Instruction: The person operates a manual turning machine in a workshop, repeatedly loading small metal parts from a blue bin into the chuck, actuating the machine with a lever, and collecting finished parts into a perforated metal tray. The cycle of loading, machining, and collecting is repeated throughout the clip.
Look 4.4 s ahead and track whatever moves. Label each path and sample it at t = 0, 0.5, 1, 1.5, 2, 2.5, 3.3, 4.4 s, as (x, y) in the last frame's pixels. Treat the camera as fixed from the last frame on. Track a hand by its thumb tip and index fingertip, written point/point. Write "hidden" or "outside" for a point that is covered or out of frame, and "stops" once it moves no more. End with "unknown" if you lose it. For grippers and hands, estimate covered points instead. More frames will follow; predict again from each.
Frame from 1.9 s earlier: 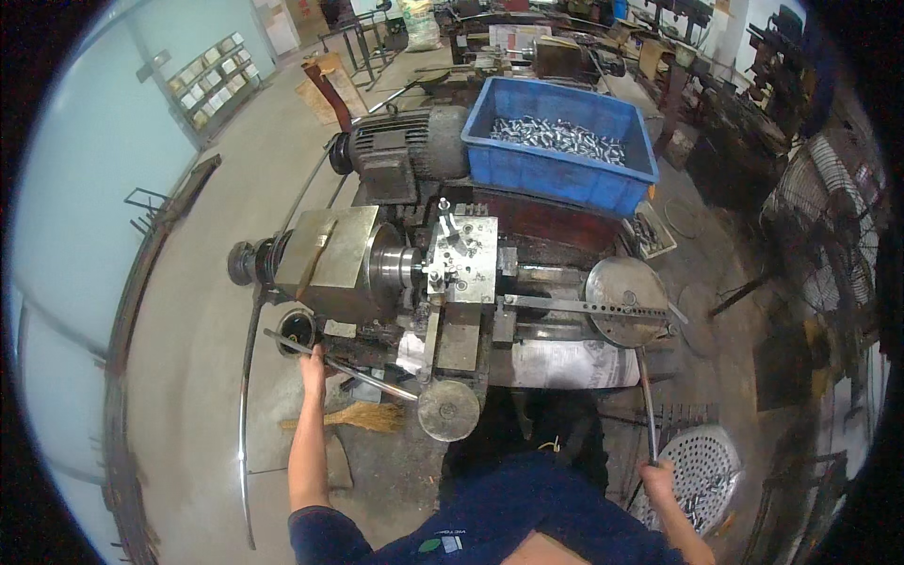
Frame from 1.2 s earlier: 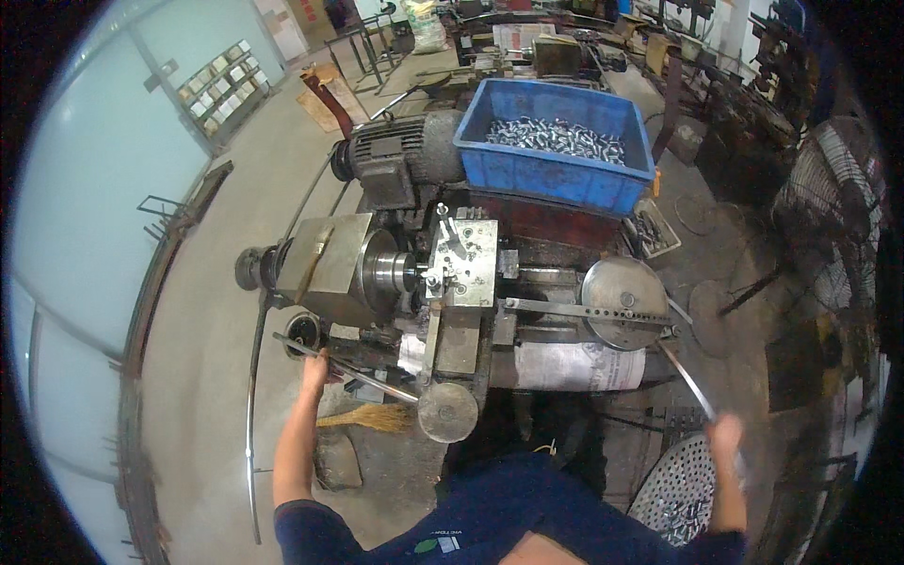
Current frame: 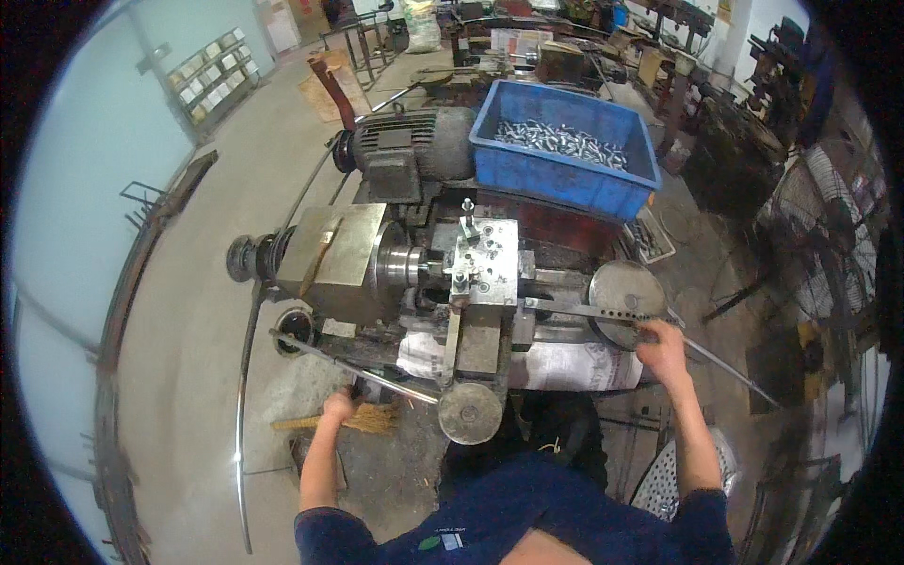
long bent steel clamping lever: (244, 367) (252, 380) (240, 374) (274, 353) (275, 341) stops
small shiny metal part: hidden hidden hidden hidden hidden (713, 490) (697, 459) (481, 369)
left hand: (360, 397)/(350, 393) (254, 434)/(243, 433) (242, 418)/(237, 428) (293, 439)/(280, 443) (373, 368)/(365, 354) (402, 355)/(395, 357) (414, 364)/(415, 360) (483, 363)/(477, 369)
right hand: (639, 346)/(641, 326) (447, 281)/(441, 275) (440, 283)/(443, 272) (452, 276)/(455, 263) (677, 217)/(669, 184) (709, 490)/(709, 491) (692, 465)/(695, 460) (502, 398)/(486, 380)

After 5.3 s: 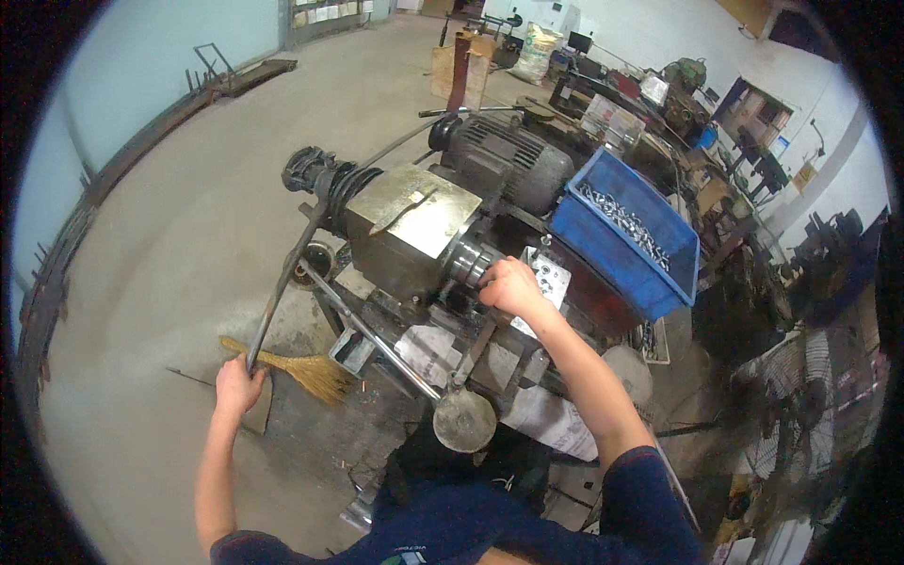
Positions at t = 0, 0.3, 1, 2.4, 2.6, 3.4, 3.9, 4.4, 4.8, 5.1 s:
long bent steel clamping lever: (274, 299) (220, 279) (241, 274) (241, 274) (241, 274) (241, 274) (241, 274) (233, 283) (231, 268) (256, 281)
steel feed lever on round disc: (678, 484) (678, 484) (678, 484) (594, 482) (623, 482) (674, 474) stops
sliding steel tool block: (545, 285) (545, 285) (545, 285) (528, 288) (516, 289) (538, 291) stops
left hand: (261, 373)/(247, 370) (181, 316)/(179, 311) (330, 361)/(329, 347) (332, 284)/(329, 303) (327, 289)/(326, 304) (356, 356)/(341, 354) (320, 340)/(313, 331) (206, 330)/(196, 326) (197, 315)/(191, 317) (229, 348)/(219, 347)
right hand: (491, 296)/(486, 286) (490, 294)/(486, 286) (619, 391)/(620, 372) (564, 531)/(571, 521) (621, 514)/(631, 509) (584, 490)/(590, 479) (616, 399)/(621, 379) (487, 294)/(487, 288) stops

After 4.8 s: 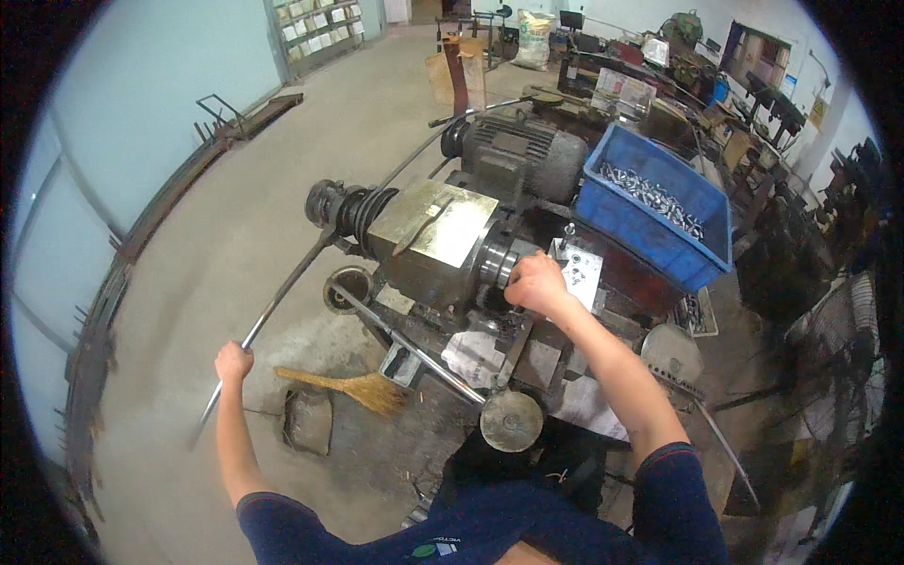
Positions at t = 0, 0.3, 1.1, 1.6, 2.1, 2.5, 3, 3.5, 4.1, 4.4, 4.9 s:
long bent steel clamping lever: (273, 304) (298, 312) (346, 326) (346, 326) (346, 326) (346, 326) (346, 326) (346, 326) (311, 329) (299, 325) (279, 300)
small shiny metal part: hidden hidden hidden hidden (671, 552) (691, 498) (598, 400) (557, 371) (513, 277) (523, 279) (520, 275)
left hand: (246, 351)/(241, 354) (280, 377)/(270, 378) (391, 367)/(382, 341) (454, 349)/(449, 349) (448, 336)/(442, 332) (477, 350)/(476, 342) (602, 405)/(587, 402) (559, 379)/(549, 380) (310, 404)/(293, 399) (274, 385)/(266, 382) (277, 327)/(268, 317)
right hand: (517, 292)/(517, 287) (516, 292)/(517, 285) (665, 282)/(666, 251) (699, 537)/(700, 537) (671, 555)/(671, 559) (677, 510)/(688, 495) (596, 444)/(595, 411) (577, 409)/(564, 390) (520, 296)/(514, 284) (528, 299)/(521, 288) (557, 311)/(550, 290)

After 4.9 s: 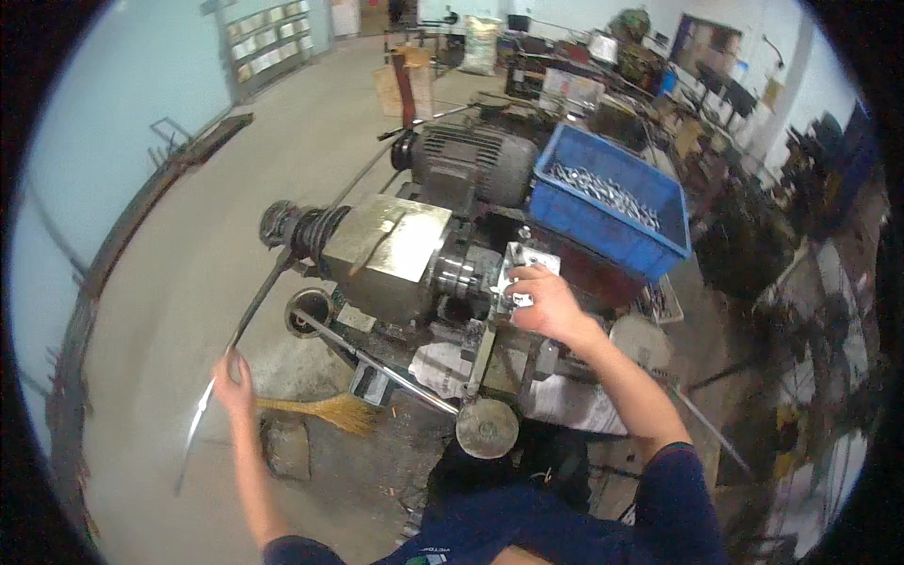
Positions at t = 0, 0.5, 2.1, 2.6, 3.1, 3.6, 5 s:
long bent steel clamping lever: (240, 331) (244, 331) (244, 331) (244, 331) (244, 331) (248, 344) (282, 324)
left hand: (241, 360)/(231, 350) (341, 381)/(343, 374) (349, 326)/(354, 340) (368, 384)/(351, 388) (357, 395)/(346, 383) (236, 387)/(225, 376) (286, 405)/(271, 397)
right hand: (520, 315)/(511, 295) (678, 394)/(681, 380) (705, 442)/(718, 431) (628, 468)/(636, 454) (646, 403)/(650, 384) (487, 307)/(482, 294) (613, 236)/(614, 204)

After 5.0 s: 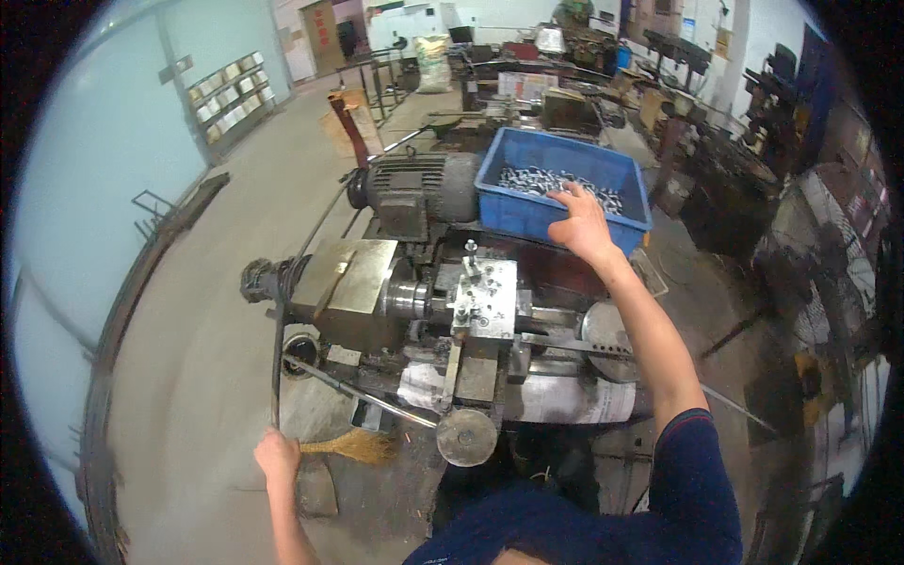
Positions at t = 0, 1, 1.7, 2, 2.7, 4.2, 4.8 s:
steel feed lever on round disc: (734, 405) (734, 405) (734, 405) (734, 405) (734, 405) (734, 405) (708, 398)
small shiny metal part: hidden (697, 516) (570, 396) (497, 395) (452, 305) (440, 301) (440, 301)
left hand: (290, 438)/(276, 433) (400, 379)/(396, 375) (504, 396)/(494, 385) (494, 395)/(489, 407) (341, 404)/(328, 379) (358, 421)/(343, 411) (321, 398)/(314, 395)
right hand: (558, 229)/(553, 196) (695, 521)/(697, 525) (573, 430)/(570, 406) (510, 432)/(496, 410) (467, 328)/(461, 320) (579, 333)/(572, 315) (714, 421)/(722, 412)

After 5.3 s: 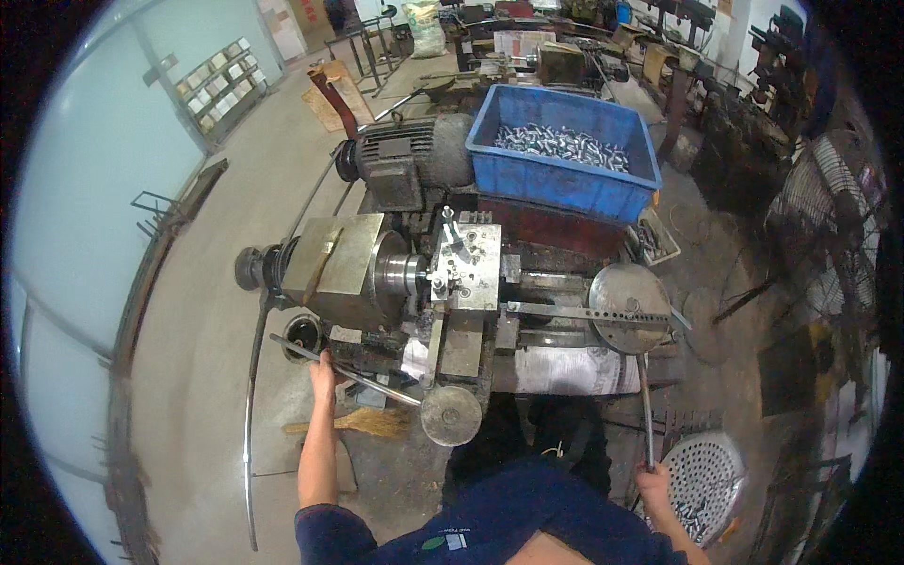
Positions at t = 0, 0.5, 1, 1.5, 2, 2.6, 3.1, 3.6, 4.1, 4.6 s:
long bent steel clamping lever: (253, 367) (253, 367) (253, 367) (253, 367) (253, 367) (241, 380) (263, 391) (262, 357) hidden hidden
steel feed lever on round disc: (648, 412) (649, 412) (722, 378) stops
left hand: (323, 350)/(332, 360) (321, 349)/(330, 364) (323, 370)/(327, 373) (381, 391)/(372, 393) (354, 407)/(343, 401) (256, 428)/(248, 430) (292, 435)/(279, 439) (300, 424)/(281, 414) (403, 380)/(397, 358) (403, 362)/(399, 353)
right hand: (637, 476)/(640, 470) (647, 471)/(651, 462) (704, 387)/(723, 355) (672, 408)/(675, 390) (624, 338)/(622, 314) (435, 294)/(433, 287) (432, 293)/(434, 284) (540, 174)/(529, 136) (719, 306)/(720, 278) (701, 533)/(704, 539)

